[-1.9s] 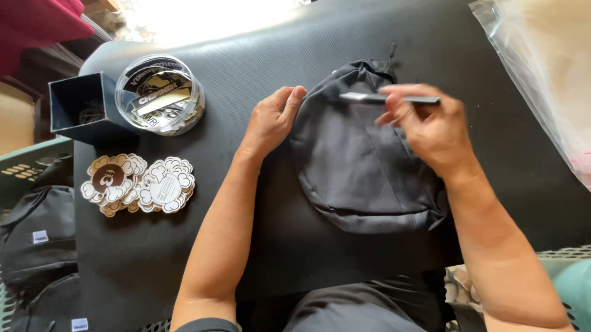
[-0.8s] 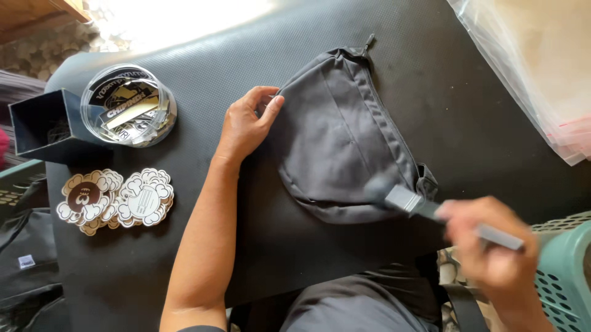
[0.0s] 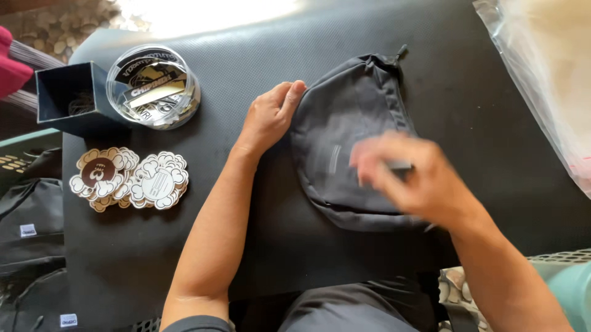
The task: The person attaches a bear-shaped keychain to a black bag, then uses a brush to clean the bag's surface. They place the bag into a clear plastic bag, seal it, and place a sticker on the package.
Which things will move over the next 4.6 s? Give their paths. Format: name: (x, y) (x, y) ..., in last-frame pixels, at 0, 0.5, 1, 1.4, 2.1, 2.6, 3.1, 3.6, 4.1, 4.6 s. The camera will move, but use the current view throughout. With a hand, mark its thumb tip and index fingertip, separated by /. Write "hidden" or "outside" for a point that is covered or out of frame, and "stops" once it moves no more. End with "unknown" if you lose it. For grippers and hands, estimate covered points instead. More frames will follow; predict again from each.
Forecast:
black fabric pouch: (356, 143) (356, 143) (356, 143) (356, 143) (369, 156) (470, 135) (365, 170) (367, 170) (367, 170) (354, 185)
black makeup brush: (365, 161) (406, 164) (338, 144) (235, 151) (230, 154) stops
bear-shaped hang tag: hidden hidden hidden hidden hidden hidden (300, 65) (295, 74) (325, 117) (323, 126)
left hand: (299, 86)/(304, 91) (307, 91)/(302, 83) (344, 130)/(326, 116) (240, 140)/(224, 130) (316, 166)/(295, 144) (394, 171)/(403, 131) (315, 136)/(303, 134) (289, 68)/(263, 65) (312, 128)/(314, 124) (329, 164)/(320, 137)
right hand: (362, 165)/(357, 171) (404, 175)/(404, 170) (332, 191)/(330, 173) (428, 166)/(446, 146) (405, 160)/(396, 147) (455, 167)/(448, 109) (397, 183)/(409, 150) (413, 171)/(435, 148) (413, 171)/(433, 149) (410, 192)/(418, 175)

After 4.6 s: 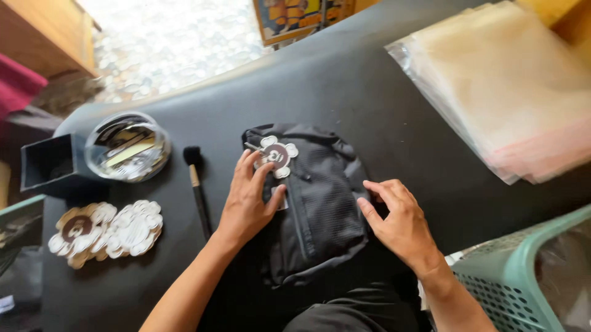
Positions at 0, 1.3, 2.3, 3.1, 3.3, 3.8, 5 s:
black fabric pouch: (312, 203) (320, 207) (320, 207) (326, 203) (377, 201) (399, 199) (396, 192)
clear plastic zip bag: hidden (507, 92) (412, 104) (274, 92) (272, 106) (268, 116) (261, 115)
bear-shaped hang tag: (277, 156) (276, 159) (276, 159) (287, 157) (340, 152) (370, 149) (368, 151)
left hand: (284, 187)/(273, 165) (351, 193)/(346, 173) (369, 115)/(351, 129) (227, 122)/(224, 119) (230, 132)/(228, 128) (265, 168)/(245, 141) (285, 156)/(283, 156)
right hand: (359, 201)/(364, 185) (494, 137)/(503, 128) (359, 142)/(367, 140) (371, 184)/(377, 157) (425, 187)/(436, 159) (438, 173)/(458, 152) (306, 156)/(299, 154)

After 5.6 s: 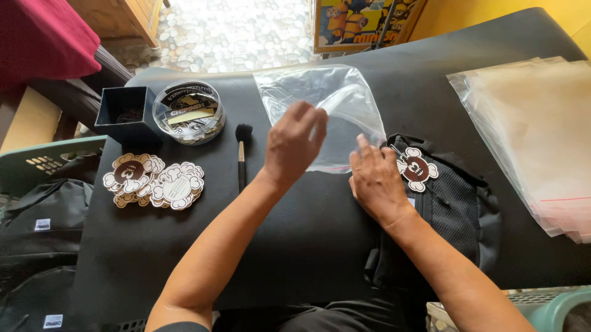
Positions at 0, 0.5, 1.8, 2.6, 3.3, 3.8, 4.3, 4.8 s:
black fabric pouch: (436, 212) (436, 212) (428, 218) (431, 222) (401, 224) (389, 225) (380, 218) (355, 173)
clear plastic zip bag: (323, 115) (320, 111) (341, 104) (348, 106) (359, 111) (358, 112) (349, 114) (343, 116)
bear-shaped hang tag: (416, 169) (416, 169) (413, 169) (410, 175) (373, 180) (352, 169) (341, 164) (322, 129)
left hand: (323, 116)/(323, 119) (334, 145)/(335, 139) (362, 137)/(369, 141) (371, 149)/(370, 148) (383, 156)/(378, 158) (343, 172)/(346, 150) (319, 178)/(317, 168) (310, 178)/(313, 174)
right hand: (356, 171)/(354, 155) (317, 174)/(337, 139) (451, 197)/(490, 183) (478, 202)/(503, 188) (441, 174)/(457, 161) (408, 250)/(451, 214) (407, 286)/(400, 239) (385, 233)/(376, 193)

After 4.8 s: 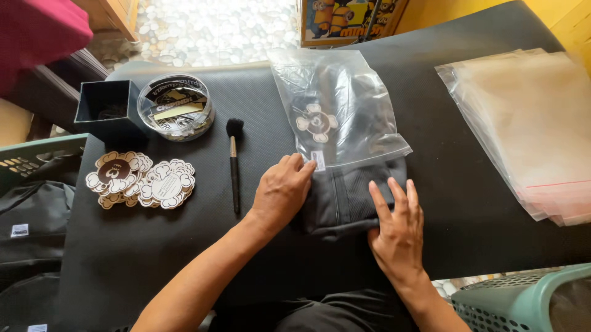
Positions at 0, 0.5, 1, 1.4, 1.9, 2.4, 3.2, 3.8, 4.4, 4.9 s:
black fabric pouch: (351, 166) (341, 143) (344, 182) (340, 167) (340, 164) (340, 152) (334, 145) (334, 129) stops
clear plastic zip bag: (339, 109) (334, 103) (337, 141) (335, 136) (332, 138) (332, 133) (329, 137) (333, 129) (334, 130) (332, 135)
bear-shaped hang tag: (317, 122) (307, 102) (308, 134) (306, 124) (306, 121) (304, 113) (301, 107) (300, 88) (302, 93) (302, 93)
left hand: (306, 172)/(309, 168) (302, 169)/(306, 159) (296, 204)/(295, 192) (291, 205)/(289, 203) (297, 201)/(297, 199) (298, 203)/(299, 193) (283, 205)/(289, 196) (296, 209)/(292, 185) (293, 189)/(293, 189) (287, 207)/(291, 202)
right hand: (382, 224)/(372, 185) (382, 190)/(374, 154) (384, 242)/(376, 213) (374, 209)/(367, 200) (338, 227)/(327, 215) (358, 195)/(349, 180) (329, 214)/(325, 192) (317, 196)/(311, 170) (393, 182)/(392, 170) (415, 189)/(397, 175)

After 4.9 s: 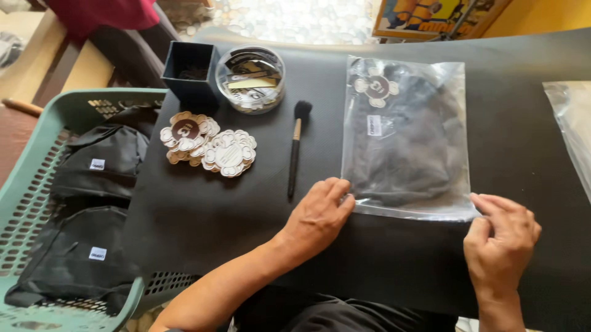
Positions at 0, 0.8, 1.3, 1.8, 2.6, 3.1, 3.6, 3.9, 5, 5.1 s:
clear plastic zip bag: (406, 138) (396, 131) (390, 126) (398, 130) (429, 135) (423, 134) (422, 138) stops
rectangular logo sticker: hidden hidden (240, 79) (268, 65) (368, 120) (426, 151) (431, 143) stops
left hand: (343, 204)/(349, 200) (342, 209)/(349, 201) (340, 207)/(346, 199) (345, 204)/(345, 203) (422, 172)/(416, 178) (415, 184)/(412, 187) (372, 217)/(376, 206) (349, 198)/(339, 183) (348, 205)/(347, 169) (347, 206)/(349, 171)
right hand: (490, 218)/(471, 198) (252, 82)/(242, 72) (245, 73)/(253, 80) (277, 72)/(272, 54) (440, 226)/(432, 204) (411, 175)/(425, 144) (501, 232)/(506, 226) (487, 217)/(493, 204) (479, 218)/(490, 205) (479, 219)/(492, 206)

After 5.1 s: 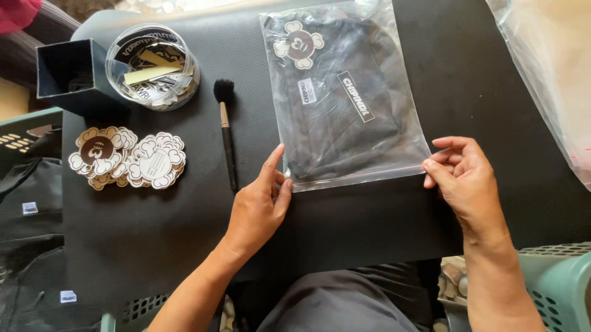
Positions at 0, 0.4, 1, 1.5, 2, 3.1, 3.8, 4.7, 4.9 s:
left hand: (288, 185)/(280, 148) (324, 182)/(323, 164) (393, 168)/(387, 171) (391, 168)/(386, 171) (388, 167)/(385, 170) (398, 165)/(392, 172) (399, 164)/(392, 169) (399, 168)/(395, 174) (397, 169)/(394, 173)
right hand: (426, 161)/(437, 144) (425, 162)/(433, 146) (424, 158)/(428, 149) (420, 173)/(424, 158) (421, 165)/(422, 163) (418, 166)/(418, 162) (426, 163)/(426, 159) (425, 163)/(427, 163) (425, 164)/(426, 157)

